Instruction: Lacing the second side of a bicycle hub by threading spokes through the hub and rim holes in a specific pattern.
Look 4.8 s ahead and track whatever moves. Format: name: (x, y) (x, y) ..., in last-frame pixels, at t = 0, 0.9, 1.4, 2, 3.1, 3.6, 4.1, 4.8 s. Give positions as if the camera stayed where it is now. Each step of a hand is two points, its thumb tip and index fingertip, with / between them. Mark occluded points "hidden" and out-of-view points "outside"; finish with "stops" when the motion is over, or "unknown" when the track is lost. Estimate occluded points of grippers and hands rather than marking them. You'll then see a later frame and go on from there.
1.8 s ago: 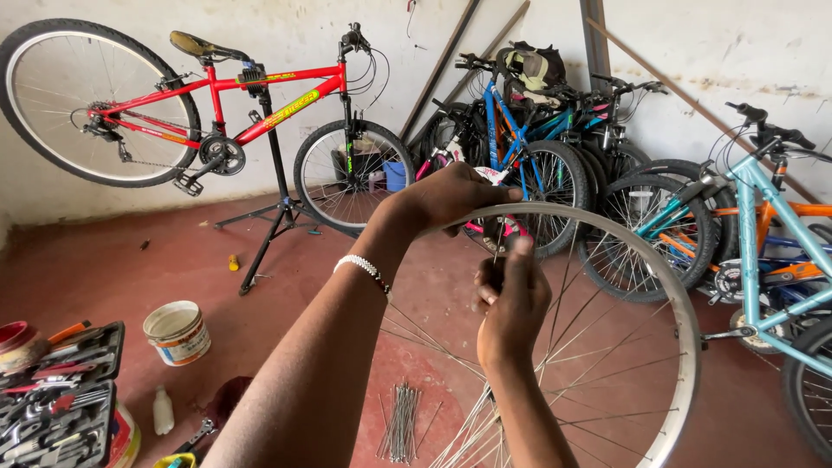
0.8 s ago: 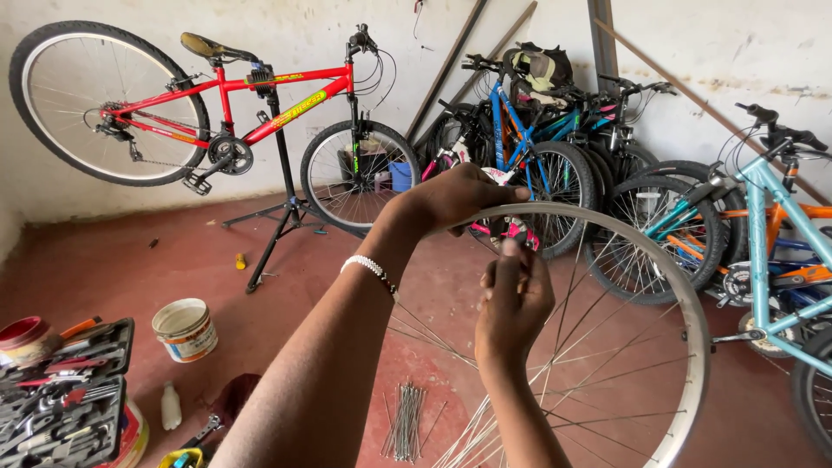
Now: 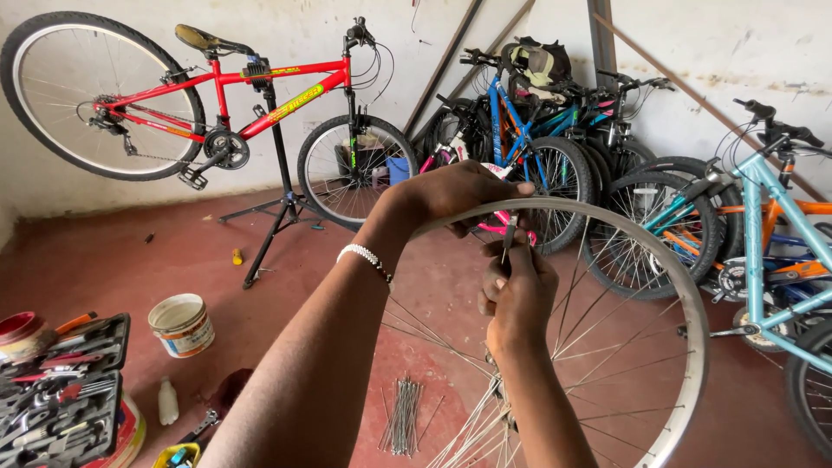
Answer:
left hand: (535, 188)/(510, 218) (535, 184)/(514, 214) (531, 187)/(501, 218) (527, 190)/(498, 220) (516, 187)/(499, 206) (506, 189)/(497, 208) (529, 182)/(506, 218) (543, 175)/(503, 211)
right hand: (519, 232)/(482, 249) (524, 233)/(488, 250) (497, 237)/(522, 234) (519, 241)/(511, 249) (518, 246)/(493, 271) (514, 251)/(504, 256) (526, 243)/(499, 252) (525, 228)/(487, 245)

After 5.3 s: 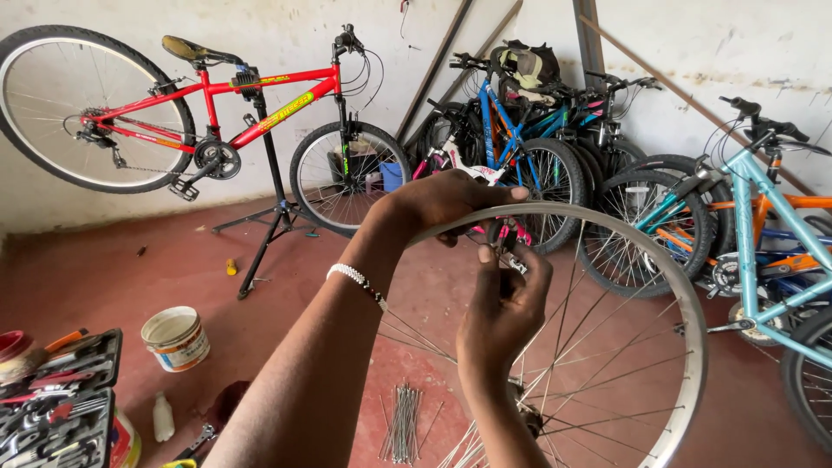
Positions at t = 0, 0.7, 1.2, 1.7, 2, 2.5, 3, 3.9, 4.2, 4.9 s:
round black spoke wrench: (501, 238) (502, 235) (505, 236) (502, 231) (506, 236) (509, 232) (504, 235) (501, 234) (506, 254) (501, 235)
left hand: (524, 194)/(489, 227) (525, 187)/(495, 225) (510, 188)/(493, 220) (508, 190)/(491, 220) (515, 186)/(486, 220) (522, 186)/(484, 213) (517, 187)/(493, 220) (502, 202)/(497, 207) (489, 210)/(508, 212) (492, 211)/(503, 219)
right hand: (488, 251)/(508, 252) (485, 253)/(495, 261) (513, 245)/(483, 252) (498, 242)/(490, 278) (514, 247)/(502, 258) (518, 251)/(486, 281) (536, 247)/(500, 248) (515, 231)/(483, 254) (515, 257)/(491, 272) (498, 252)/(484, 249)

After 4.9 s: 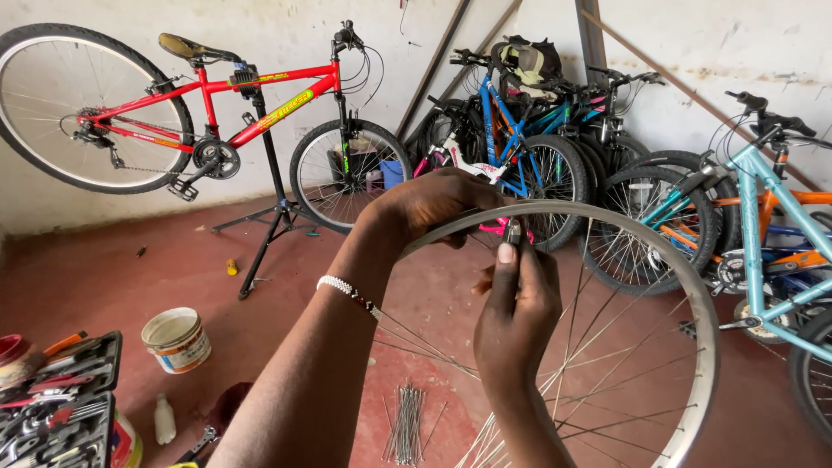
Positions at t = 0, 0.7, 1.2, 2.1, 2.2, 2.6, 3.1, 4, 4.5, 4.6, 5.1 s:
round black spoke wrench: (512, 234) (508, 236) (509, 237) (507, 236) (504, 236) (502, 234) (500, 237) (466, 269) (487, 242) (472, 245) (524, 222)
left hand: (501, 209)/(513, 218) (505, 206)/(492, 212) (508, 203)/(493, 211) (512, 199)/(506, 204) (508, 203)/(494, 211) (509, 198)/(491, 214) (495, 208)/(511, 205) (477, 226)/(507, 229) (498, 202)/(507, 222) (496, 204)/(508, 221) (492, 217)/(477, 223)
right hand: (509, 252)/(493, 249) (479, 248)/(526, 242) (523, 241)/(505, 247) (538, 235)/(502, 250) (555, 233)/(503, 254) (484, 244)/(506, 241) (527, 234)/(488, 253) (467, 281)/(462, 277) (487, 246)/(484, 255) (468, 252)/(465, 255) (530, 235)/(515, 225)

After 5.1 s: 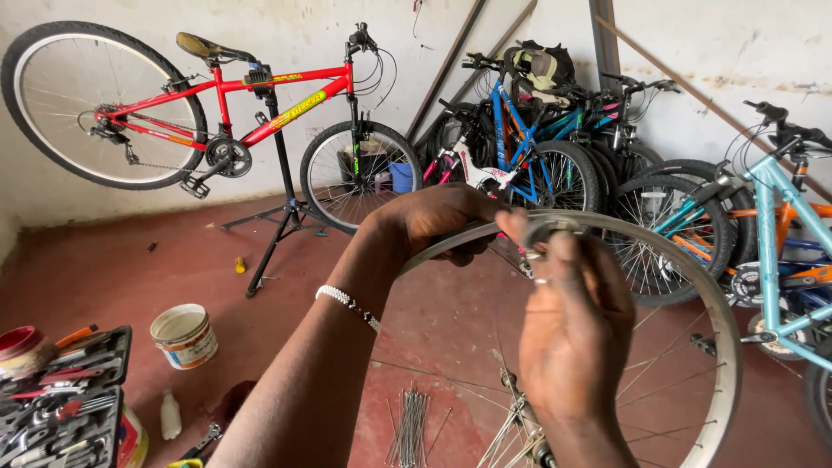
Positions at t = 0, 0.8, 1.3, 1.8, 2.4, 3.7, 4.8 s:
silver spoked bicycle wheel without tire: (553, 381) (553, 381) (557, 382) (551, 374) (545, 382) (539, 384) (538, 389)
round black spoke wrench: (553, 237) hidden hidden (593, 137) hidden (592, 291) (591, 264)
left hand: (511, 227)/(496, 232) (510, 204)/(507, 223) (499, 192)/(491, 214) (492, 198)/(486, 215) (487, 224)/(516, 227) (547, 210)/(573, 209) (590, 207)/(539, 230)
right hand: (560, 250)/(543, 239) (532, 205)/(547, 212) (501, 163)/(511, 175) (540, 131)/(538, 158) (448, 381)/(439, 347) (581, 304)/(584, 266) (592, 273)/(602, 256)

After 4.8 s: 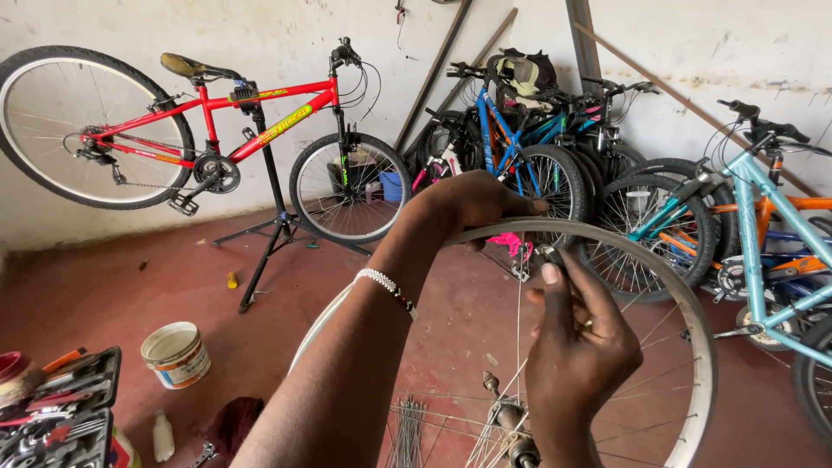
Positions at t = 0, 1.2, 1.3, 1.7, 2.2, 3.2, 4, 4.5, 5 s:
round black spoke wrench: (551, 261) (519, 253) (518, 255) (522, 253) (523, 256) (525, 263) stops
left hand: (552, 207)/(506, 230) (550, 208)/(512, 241) (552, 208)/(508, 239) (549, 208)/(510, 232) (491, 224)/(517, 243) (545, 213)/(522, 236) (541, 190)/(515, 220) (549, 194)/(522, 236) (544, 194)/(525, 221)
right hand: (552, 269)/(561, 253) (505, 262)/(511, 258) (509, 268)/(515, 268) (518, 267)/(519, 266) (500, 266)/(544, 261) (545, 276)/(516, 292) (538, 278)/(512, 300) (524, 278)/(500, 291) (544, 280)/(512, 299)

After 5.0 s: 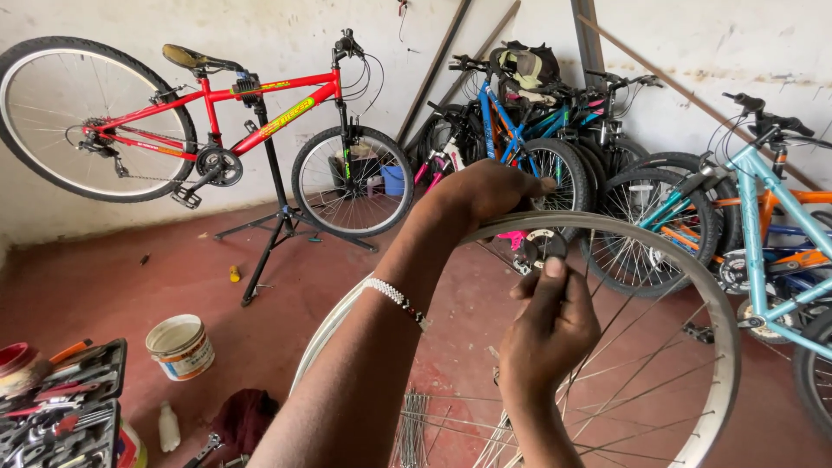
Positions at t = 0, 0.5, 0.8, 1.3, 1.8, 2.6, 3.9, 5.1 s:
left hand: (555, 183)/(536, 210) (565, 185)/(537, 225) (554, 180)/(521, 207) (567, 195)/(547, 219) (570, 192)/(544, 227) (568, 208)/(571, 227) (544, 218)/(559, 231) (553, 185)/(531, 209)
right hand: (559, 267)/(526, 287) (535, 270)/(535, 263) (539, 267)/(532, 259) (566, 259)/(554, 241) (549, 273)/(567, 252) (569, 261)/(537, 259) (560, 252)/(543, 243) (563, 254)/(530, 279)

